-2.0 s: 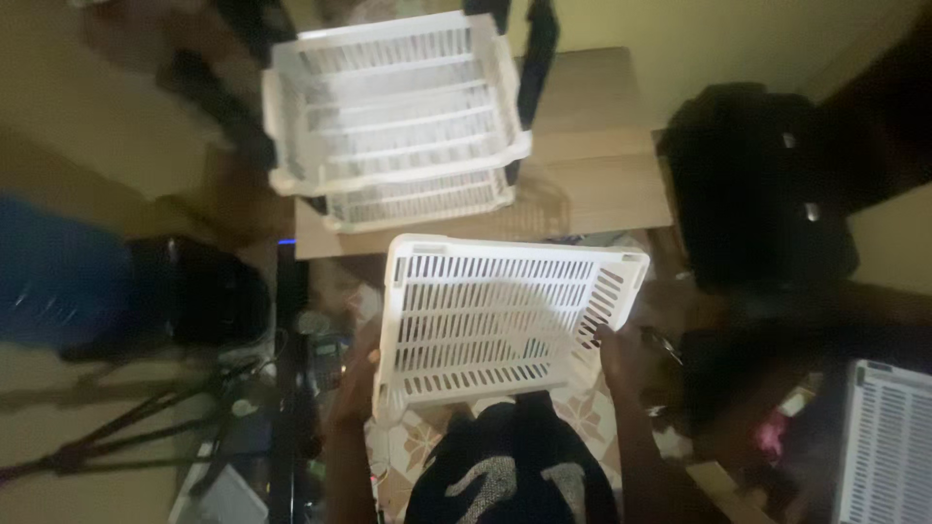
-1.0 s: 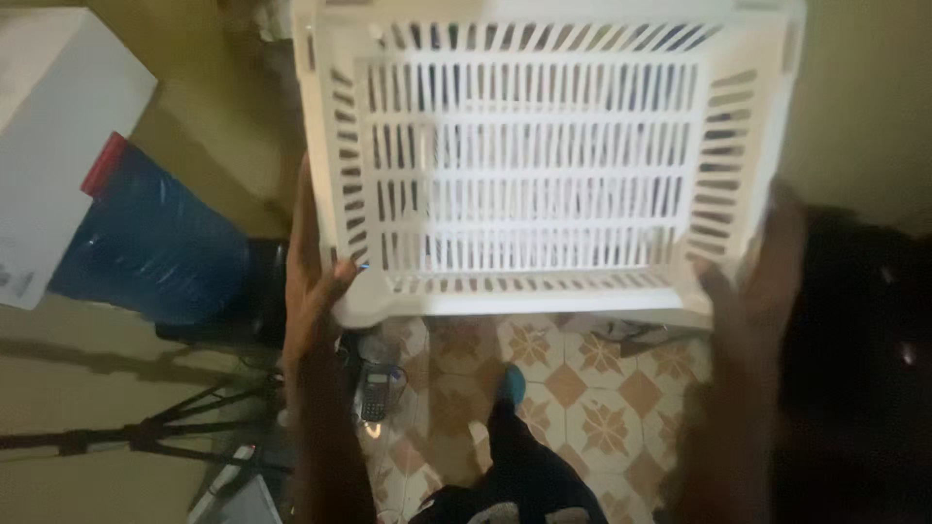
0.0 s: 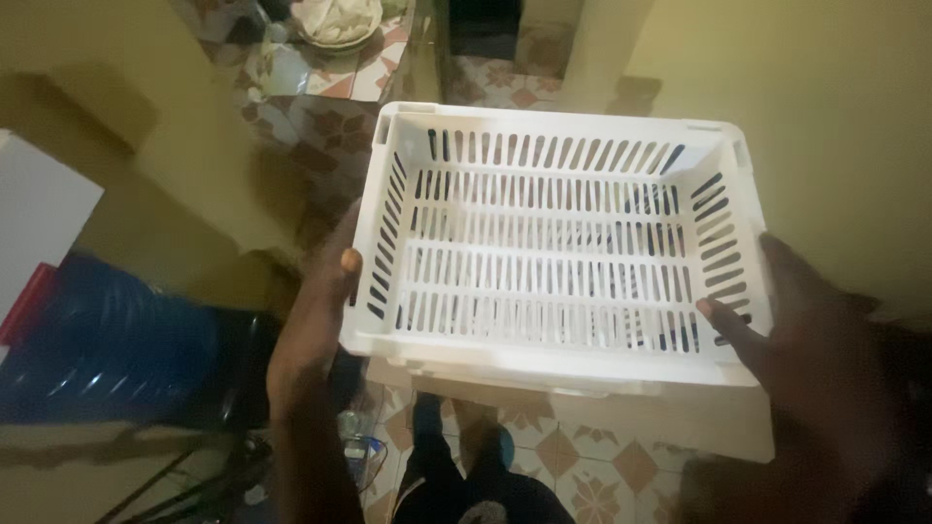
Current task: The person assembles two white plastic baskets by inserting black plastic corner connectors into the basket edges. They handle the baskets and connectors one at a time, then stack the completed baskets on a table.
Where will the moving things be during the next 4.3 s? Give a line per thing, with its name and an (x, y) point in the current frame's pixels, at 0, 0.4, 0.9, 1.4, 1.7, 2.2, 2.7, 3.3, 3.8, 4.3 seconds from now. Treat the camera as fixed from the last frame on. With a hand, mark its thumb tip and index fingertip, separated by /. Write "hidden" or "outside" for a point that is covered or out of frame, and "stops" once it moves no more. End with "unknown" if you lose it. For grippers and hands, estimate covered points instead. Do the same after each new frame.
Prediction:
white slotted plastic basket: (553, 247) (558, 266) (527, 276) (519, 292) (508, 292) (508, 304) (544, 313) (630, 317) (638, 320) (558, 278)
tiered white basket rack with black connectors: (546, 384) (546, 384) (546, 384) (546, 384) (546, 384) (546, 384) hidden hidden hidden (547, 411)
left hand: (352, 244)/(361, 202) (367, 145)/(381, 129) (376, 107)/(430, 131) (379, 139)/(426, 158) (372, 142)/(426, 158) (412, 159)/(443, 161) (424, 150)/(444, 129) (534, 290)/(546, 243) (392, 248)/(377, 209) (407, 363)/(406, 353)
right hand: (704, 305)/(759, 249) (456, 350)/(458, 283) (375, 210)/(376, 162) (399, 161)/(405, 124) (395, 174)/(398, 138) (410, 183)/(418, 139) (568, 233)/(594, 164) (821, 312)/(859, 203) (917, 279)/(902, 213) (721, 415)/(719, 394)

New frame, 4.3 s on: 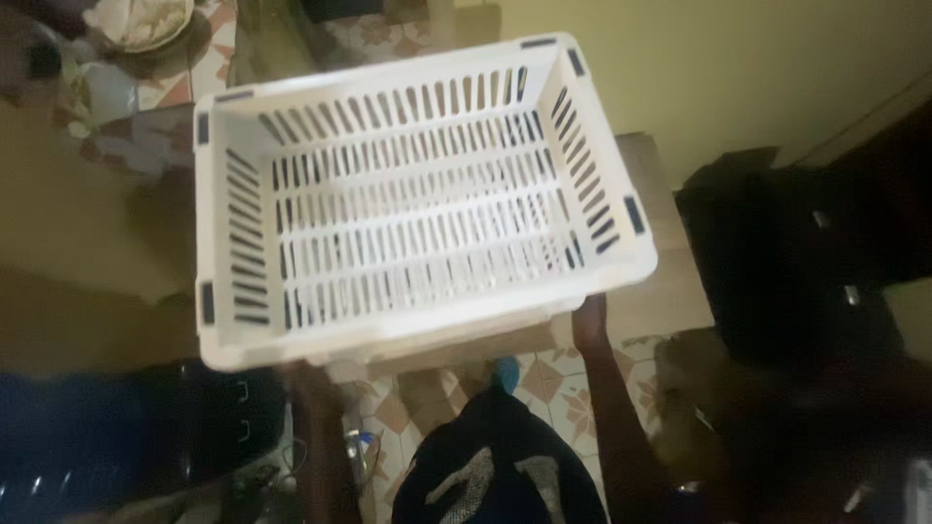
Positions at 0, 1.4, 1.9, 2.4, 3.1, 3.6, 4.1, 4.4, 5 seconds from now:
white slotted plastic basket: (415, 211) (414, 60) (380, 98) (294, 135) (310, 126) (354, 112) (427, 68) (416, 67) (319, 99)
tiered white basket rack with black connectors: (451, 332) (444, 265) (435, 269) (422, 270) (428, 275) (427, 309) (451, 302) (449, 298) (437, 275)
left hand: (304, 342)/(304, 334) (269, 256)/(287, 249) (308, 319)/(277, 304) (441, 337)/(374, 353) (446, 370)/(401, 348) (399, 373)/(348, 365) (387, 361)/(367, 319) (365, 361)/(362, 312) (454, 346)/(411, 326)
right hand: (585, 275)/(584, 260) (612, 226)/(566, 247) (583, 219)/(571, 226) (442, 386)/(440, 347) (442, 348)/(450, 339) (489, 363)/(498, 355) (515, 338)/(523, 332) (511, 343)/(517, 341) (520, 288)/(557, 247)

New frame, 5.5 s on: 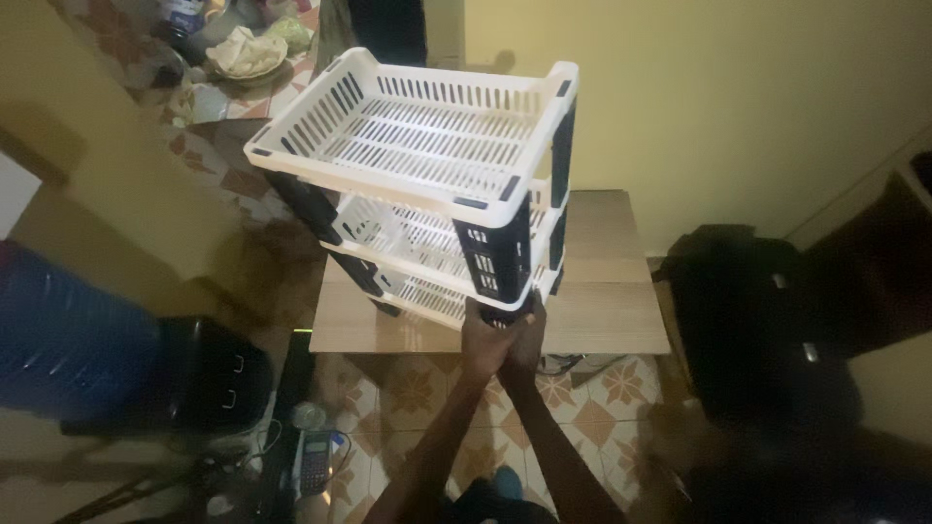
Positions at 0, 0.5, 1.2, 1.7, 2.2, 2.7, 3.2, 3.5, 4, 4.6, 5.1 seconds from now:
white slotted plastic basket: (419, 138) (422, 147) (432, 132) (441, 143) (385, 165) (429, 157) (457, 125) (464, 130) (457, 104) (459, 109) (384, 140)
tiered white basket rack with black connectors: (444, 262) (441, 271) (442, 278) (446, 281) (424, 280) (426, 293) (431, 266) (452, 278) (459, 265) (462, 273) (445, 269)
left hand: (529, 317)/(496, 293) (403, 316)/(368, 307) (366, 304)/(331, 281) (369, 304)/(339, 277) (383, 340)/(331, 311) (464, 323)/(415, 314) (448, 320)/(431, 312) (420, 307)/(376, 279) (428, 289)/(403, 272) (434, 299)/(408, 280) (462, 320)/(436, 310)
right hand: (503, 310)/(520, 290) (501, 329)/(542, 292) (521, 316)/(548, 279) (524, 319)/(552, 283) (506, 274)/(526, 242) (450, 347)/(463, 312) (461, 322)/(492, 290) (478, 335)/(520, 295) (502, 314)/(539, 270) (508, 319)/(544, 274) (505, 326)/(526, 289)

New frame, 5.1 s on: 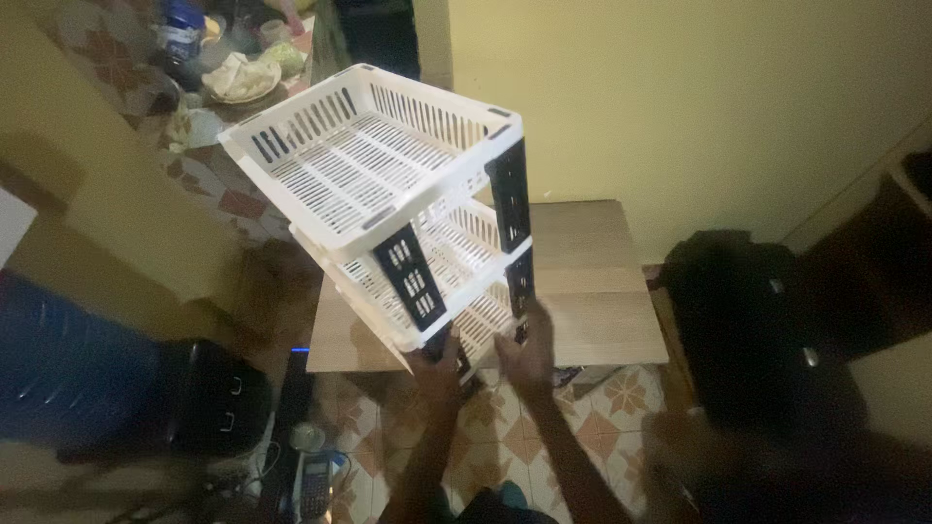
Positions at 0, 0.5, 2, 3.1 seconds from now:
white slotted plastic basket: (371, 160) (365, 154) (428, 175) (442, 231)
tiered white basket rack with black connectors: (437, 284) (422, 274) (435, 297) (440, 343)
left hand: (455, 333)/(430, 325) (500, 328)/(463, 305) (325, 295)/(316, 279) (334, 391)/(325, 381)
right hand: (499, 337)/(517, 300) (479, 324)/(478, 316) (523, 308)/(520, 298) (631, 301)/(637, 298)

